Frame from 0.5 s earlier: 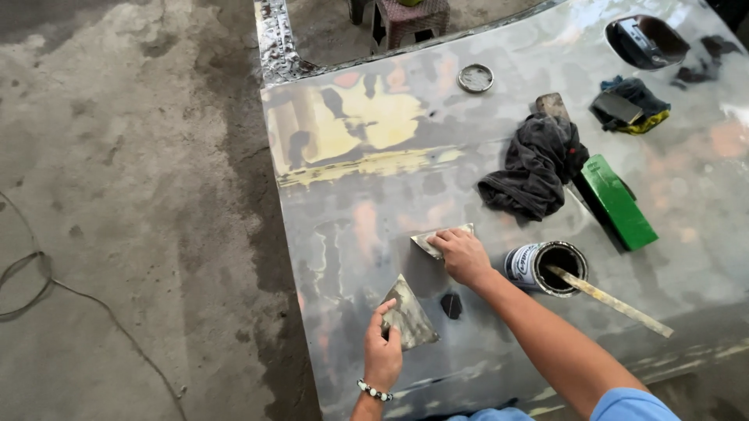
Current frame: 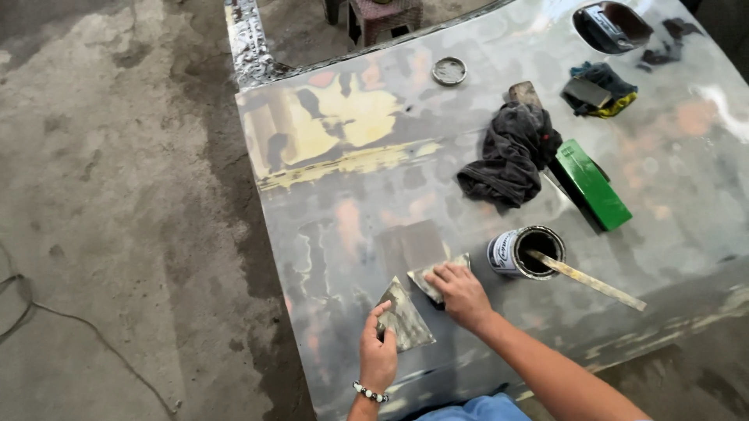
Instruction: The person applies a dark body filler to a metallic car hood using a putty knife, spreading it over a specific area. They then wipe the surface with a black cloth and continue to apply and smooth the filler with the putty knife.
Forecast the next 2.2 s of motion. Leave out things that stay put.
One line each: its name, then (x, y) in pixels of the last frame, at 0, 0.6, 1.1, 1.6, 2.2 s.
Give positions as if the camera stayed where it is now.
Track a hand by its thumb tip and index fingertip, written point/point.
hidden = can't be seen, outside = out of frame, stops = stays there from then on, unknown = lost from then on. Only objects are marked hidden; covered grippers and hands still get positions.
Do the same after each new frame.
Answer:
triangular metal putty scraper: (438, 277) (444, 242) (449, 254) (443, 266) (421, 233)
right hand: (445, 290)/(428, 274) (451, 251)/(435, 243) (456, 264)/(440, 254) (452, 275)/(438, 268) (428, 242)/(413, 237)

